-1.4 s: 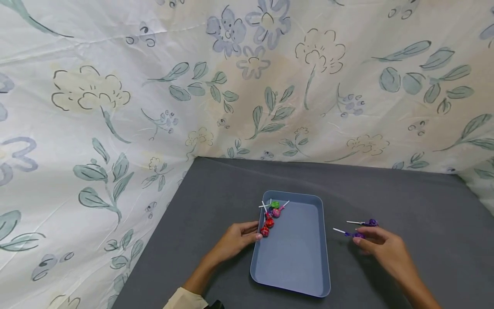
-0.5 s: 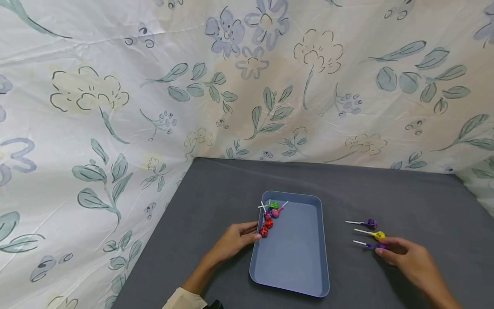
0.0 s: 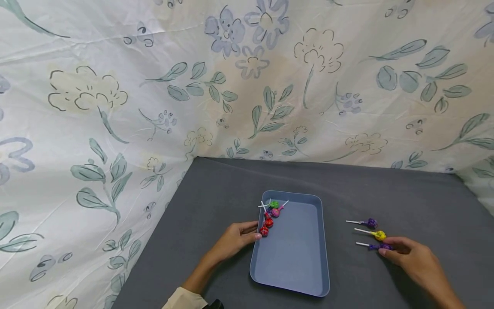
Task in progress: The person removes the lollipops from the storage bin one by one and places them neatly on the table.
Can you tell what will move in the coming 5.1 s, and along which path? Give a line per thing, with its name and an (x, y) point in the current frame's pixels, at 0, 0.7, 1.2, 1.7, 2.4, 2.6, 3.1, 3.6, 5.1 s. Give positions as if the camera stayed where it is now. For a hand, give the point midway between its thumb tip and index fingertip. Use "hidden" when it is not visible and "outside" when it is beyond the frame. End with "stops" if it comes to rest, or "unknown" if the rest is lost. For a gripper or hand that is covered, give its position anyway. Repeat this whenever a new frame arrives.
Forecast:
purple lollipop: (378, 246) (389, 236) stops
right hand: (384, 245) (387, 239) (374, 225) (355, 220) (327, 208) (321, 205) (307, 203) (294, 204) (272, 218)

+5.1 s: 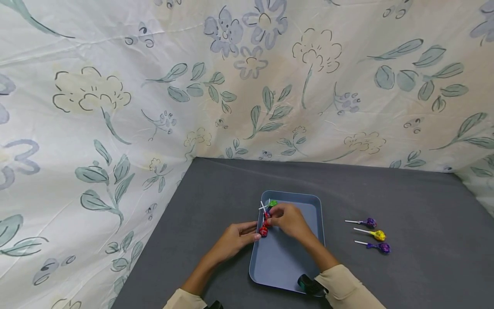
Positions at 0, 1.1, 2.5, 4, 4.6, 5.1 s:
red lollipop: (267, 222) (267, 218) (304, 214) (352, 231) (366, 245) (375, 250)
right hand: (270, 219) (270, 223) (304, 213) (352, 230) (367, 241) (376, 247)

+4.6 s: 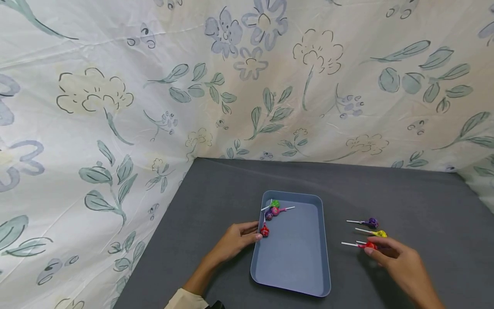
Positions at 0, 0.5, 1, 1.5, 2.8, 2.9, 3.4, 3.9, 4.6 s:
red lollipop: (366, 246) (375, 253) (383, 258) stops
right hand: (368, 243) (377, 249) (385, 257) (390, 261) (360, 236) (355, 235) (338, 228) (321, 219) (299, 210)

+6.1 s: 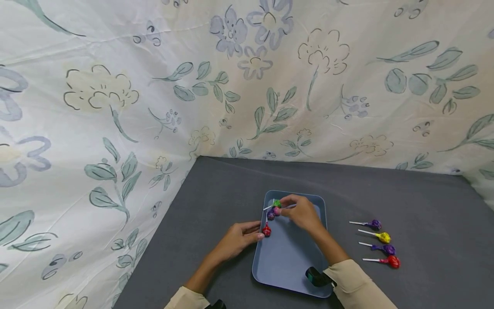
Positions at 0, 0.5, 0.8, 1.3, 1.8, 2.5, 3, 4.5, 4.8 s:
pink lollipop: (278, 211) (278, 211) (278, 211) (278, 214) (281, 212) (293, 209) (301, 207) (348, 215) (363, 215)
right hand: (281, 208) (279, 209) (279, 211) (279, 215) (282, 213) (294, 204) (303, 204) (350, 212) (365, 212)

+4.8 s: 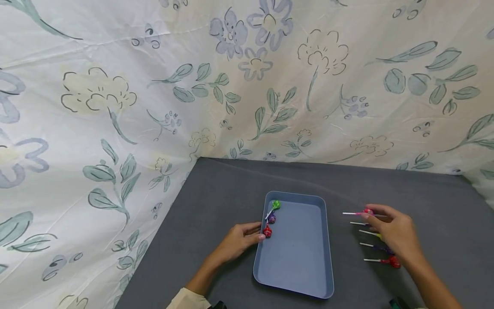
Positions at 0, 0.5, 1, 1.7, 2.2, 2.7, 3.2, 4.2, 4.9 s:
pink lollipop: (364, 213) (385, 221) (404, 227) (410, 229) stops
right hand: (366, 210) (392, 217) (412, 222) (421, 226) (419, 224) (422, 221) (405, 214) (360, 205) (337, 199)

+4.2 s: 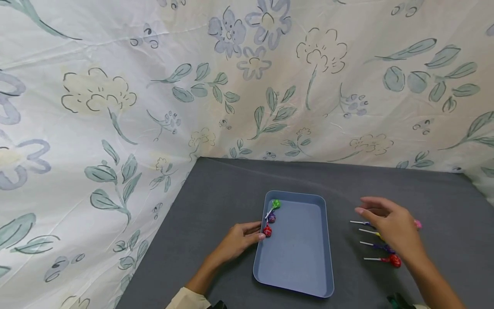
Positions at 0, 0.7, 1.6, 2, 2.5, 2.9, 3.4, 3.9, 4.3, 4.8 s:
right hand: (360, 204) (337, 198) (305, 196) (295, 198) (288, 198) (282, 201) (275, 203) (277, 207) (280, 207) (284, 205)

